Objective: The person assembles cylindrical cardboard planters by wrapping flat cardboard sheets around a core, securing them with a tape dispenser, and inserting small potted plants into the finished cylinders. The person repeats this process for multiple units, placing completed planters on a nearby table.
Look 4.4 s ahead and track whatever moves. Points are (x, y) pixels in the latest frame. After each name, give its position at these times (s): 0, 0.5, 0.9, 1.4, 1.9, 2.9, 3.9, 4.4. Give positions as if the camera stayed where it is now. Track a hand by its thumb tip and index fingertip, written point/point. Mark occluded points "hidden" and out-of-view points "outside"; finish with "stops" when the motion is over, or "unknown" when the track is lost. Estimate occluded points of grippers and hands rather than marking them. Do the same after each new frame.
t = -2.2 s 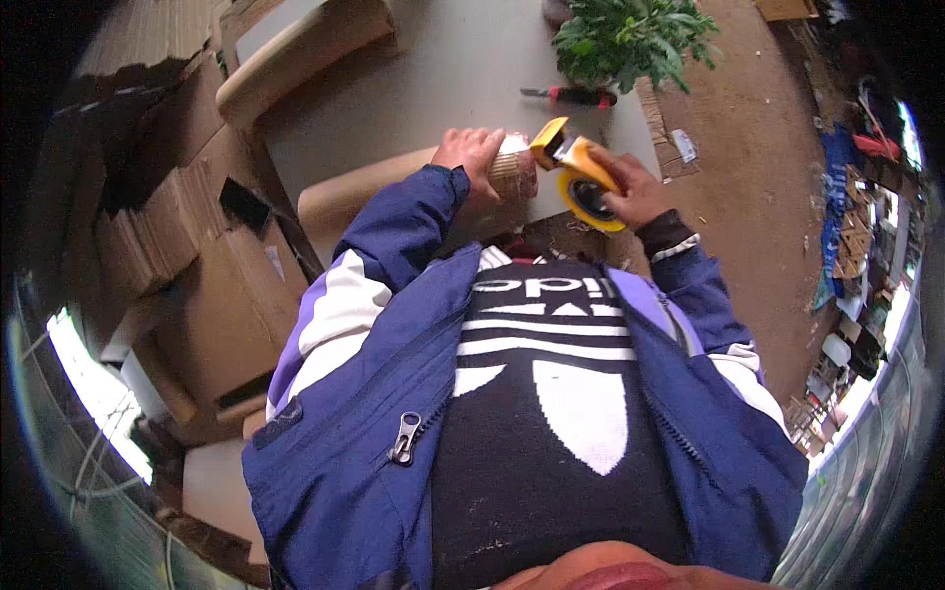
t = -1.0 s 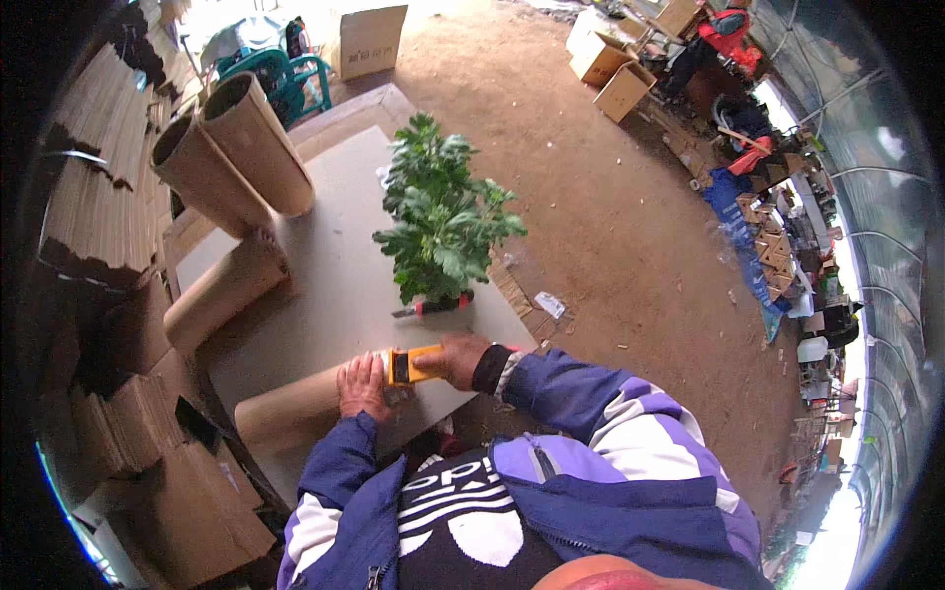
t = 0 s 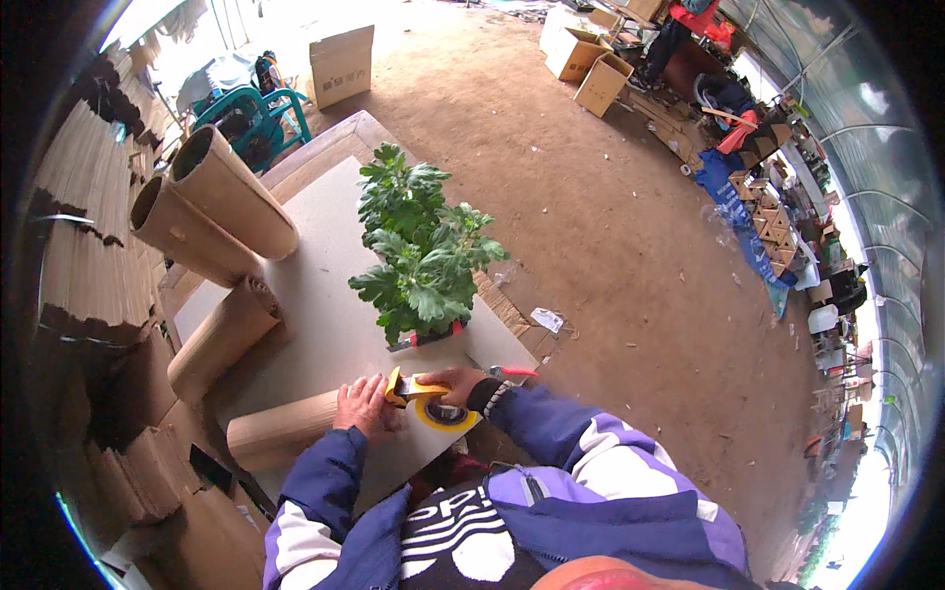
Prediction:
yellow tape dispenser: (434, 403) (437, 433) (454, 480) (408, 478) (481, 438) (442, 406) (403, 518) (475, 482)
cardboard tube with plant inside: (307, 428) (295, 425) (284, 423) (311, 426) (337, 474) (334, 475) (361, 453) (334, 436)
left hand: (396, 432)/(380, 380) (387, 402)/(365, 359) (388, 396)/(369, 355) (401, 413)/(375, 367) (396, 473)/(363, 427) (412, 458)/(377, 415) (397, 414)/(368, 367) (294, 468)/(266, 455)
right hand: (434, 402)/(417, 380) (439, 428)/(426, 404) (455, 485)/(444, 461) (405, 478)/(395, 463) (492, 441)/(471, 417) (440, 406)/(417, 388) (404, 523)/(389, 503) (479, 494)/(469, 464)

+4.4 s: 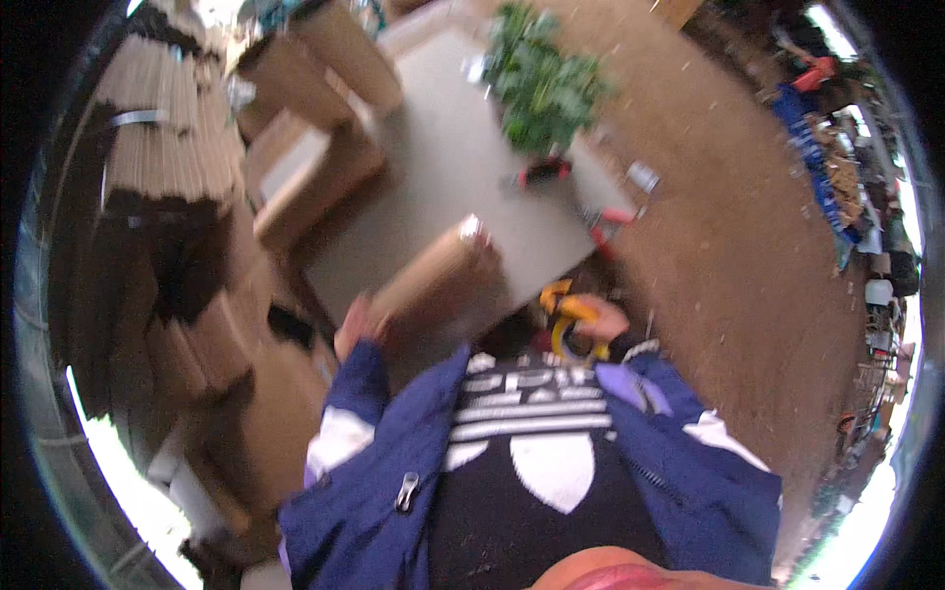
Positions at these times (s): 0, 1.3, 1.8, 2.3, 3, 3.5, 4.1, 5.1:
yellow tape dispenser: (571, 320) (547, 254) (507, 193) (494, 210) (502, 218) (522, 225) (541, 247) (545, 240)
cardboard tube with plant inside: (428, 280) (403, 232) (458, 287) (445, 309) (457, 305) (459, 287) (460, 298) (450, 292)
left hand: (382, 315)/(354, 303) (346, 198)/(347, 182) (410, 301)/(397, 258) (439, 363)/(385, 288) (474, 352)/(420, 289) (472, 324)/(479, 295) (414, 272)/(431, 291) (497, 324)/(507, 315)
right hand: (575, 331)/(568, 301) (564, 256)/(543, 220) (533, 187)/(512, 147) (520, 207)/(504, 161) (528, 213)/(507, 170) (550, 228)/(524, 181) (568, 256)/(527, 213) (557, 241)/(511, 210)

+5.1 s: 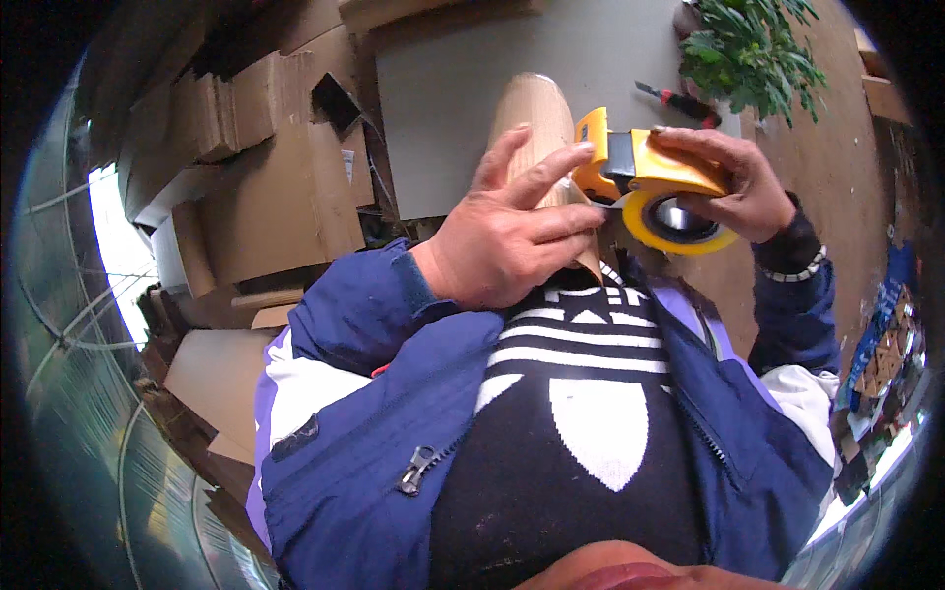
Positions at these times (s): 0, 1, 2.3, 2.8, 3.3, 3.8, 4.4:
yellow tape dispenser: (661, 184) (577, 164) (567, 182) (526, 109) (560, 113) (584, 146) (584, 146)
cardboard tube with plant inside: (530, 170) (491, 184) (447, 180) (395, 165) (370, 121) (393, 76) (394, 90)
left hand: (562, 243)/(577, 241) (448, 230)/(439, 186) (455, 266)/(408, 229) (392, 222)/(383, 214) (306, 124)/(309, 120) (318, 44)/(327, 21) (350, 55)/(372, 22)
right hand: (678, 203)/(655, 133) (582, 153)/(545, 113) (571, 175)/(532, 156) (532, 94)/(522, 61) (569, 98)/(570, 89) (465, 35)/(446, 10) (390, 42)/(384, 30)

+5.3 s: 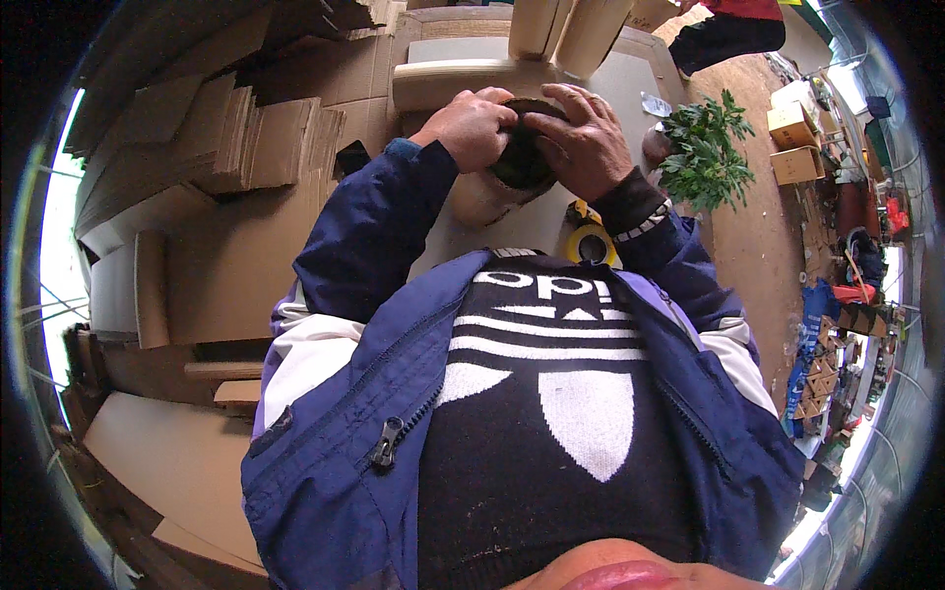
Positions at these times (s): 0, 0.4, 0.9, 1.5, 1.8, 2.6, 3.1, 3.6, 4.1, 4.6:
cardboard tube with plant inside: (503, 171) (506, 172) (509, 168) (508, 170) (507, 171) (510, 146) (615, 70) (629, 42) stops
left hand: (502, 130)/(515, 123) (509, 131)/(513, 125) (498, 119)/(492, 92) (499, 119)/(493, 99) (498, 120)/(493, 101) (483, 83)/(487, 83) (468, 114)/(471, 116) (491, 147)/(492, 148) (494, 170)/(493, 173) (483, 139)/(476, 131)
right hand: (541, 139)/(530, 121) (536, 139)/(527, 130) (541, 128)/(535, 108) (536, 138)/(527, 120) (535, 134)/(523, 124) (544, 177)/(539, 153) (665, 62)/(666, 50) (651, 31)/(649, 27) (641, 63)/(651, 40) (577, 274)/(573, 262)

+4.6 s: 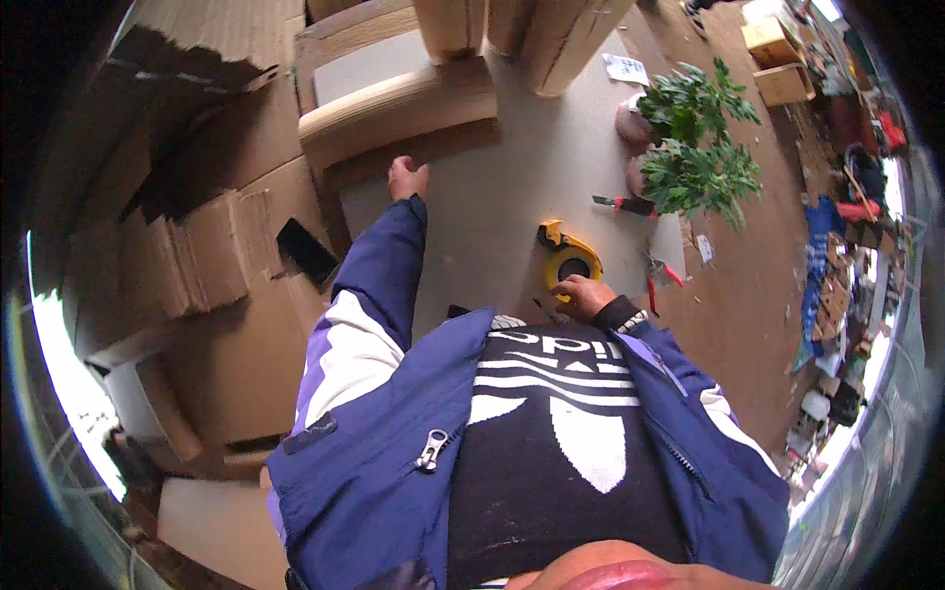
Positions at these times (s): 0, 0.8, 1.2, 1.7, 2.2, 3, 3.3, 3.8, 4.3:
yellow tape dispenser: (570, 261) (570, 261) (570, 261) (570, 261) (570, 261) (570, 261) (570, 261) (623, 247) (622, 240)
curled corrugated cardboard sheet: (402, 122) (448, 169) (456, 197) (454, 201) (441, 203) (455, 193) (456, 196) (455, 201) (479, 201)
leafy potted plant: (691, 177) (691, 177) (702, 177) (654, 169) (603, 151) (450, 251) (465, 254) stops
left hand: (425, 167)/(415, 157) (421, 240)/(426, 236) (462, 269)/(453, 226) (479, 246)/(450, 209) (447, 242)/(432, 236) (432, 303)/(429, 297) (475, 300)/(478, 294) (494, 295)/(495, 290) (501, 272)/(506, 264)
right hand: (561, 309)/(556, 293) (608, 250)/(625, 242) (648, 197)/(662, 185) (624, 195)/(636, 153) (624, 183)/(623, 134) (514, 261)/(503, 212) (586, 255)/(599, 220) (617, 233)/(629, 207) (532, 261)/(511, 214)

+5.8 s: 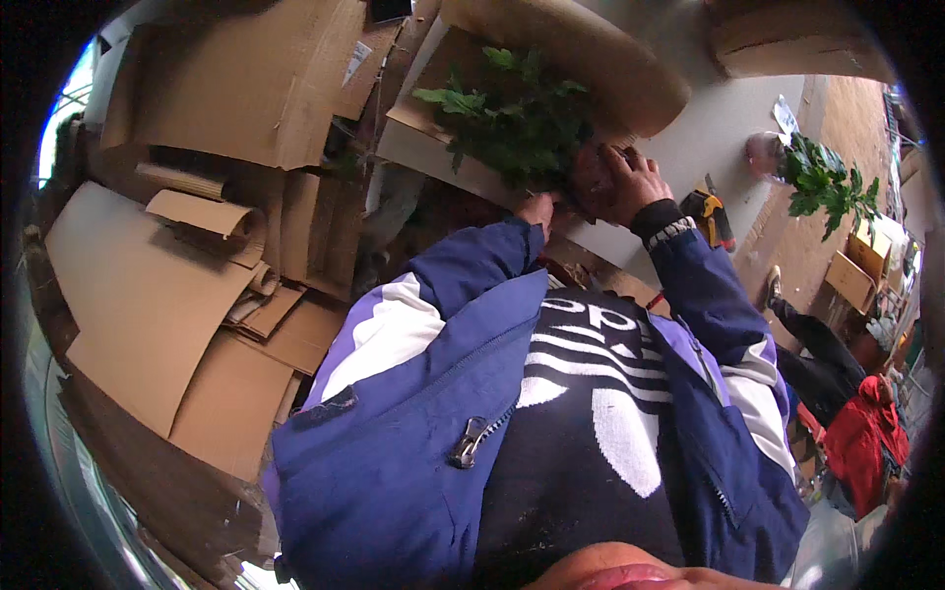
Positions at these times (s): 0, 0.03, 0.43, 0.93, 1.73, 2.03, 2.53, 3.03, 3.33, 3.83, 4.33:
curled corrugated cardboard sheet: (549, 81) (550, 79) (560, 97) (550, 97) (550, 68) (554, 56) (568, 47) (574, 28) (586, 17) stops
leafy potted plant: (534, 136) (533, 134) (534, 139) (532, 140) (544, 142) (555, 125) (563, 76) (539, 19) hidden hidden hidden
left hand: (543, 179)/(565, 185) (542, 177)/(563, 182) (558, 191)/(568, 187) (545, 193)/(557, 189) (566, 130)/(547, 119) (577, 89)/(560, 83) (607, 133)/(621, 117) (613, 82)/(618, 77) (578, 23)/(588, 19) (599, 84)/(603, 70) (571, 39)/(557, 38)
right hand: (595, 202)/(606, 145) (595, 201)/(606, 144) (590, 195)/(599, 144) (594, 197)/(601, 146) (593, 189)/(596, 151) (604, 178)/(598, 137) (619, 141)/(612, 101) (614, 139)/(637, 92) (624, 134)/(643, 78) (616, 139)/(641, 90) (637, 127)/(644, 74)

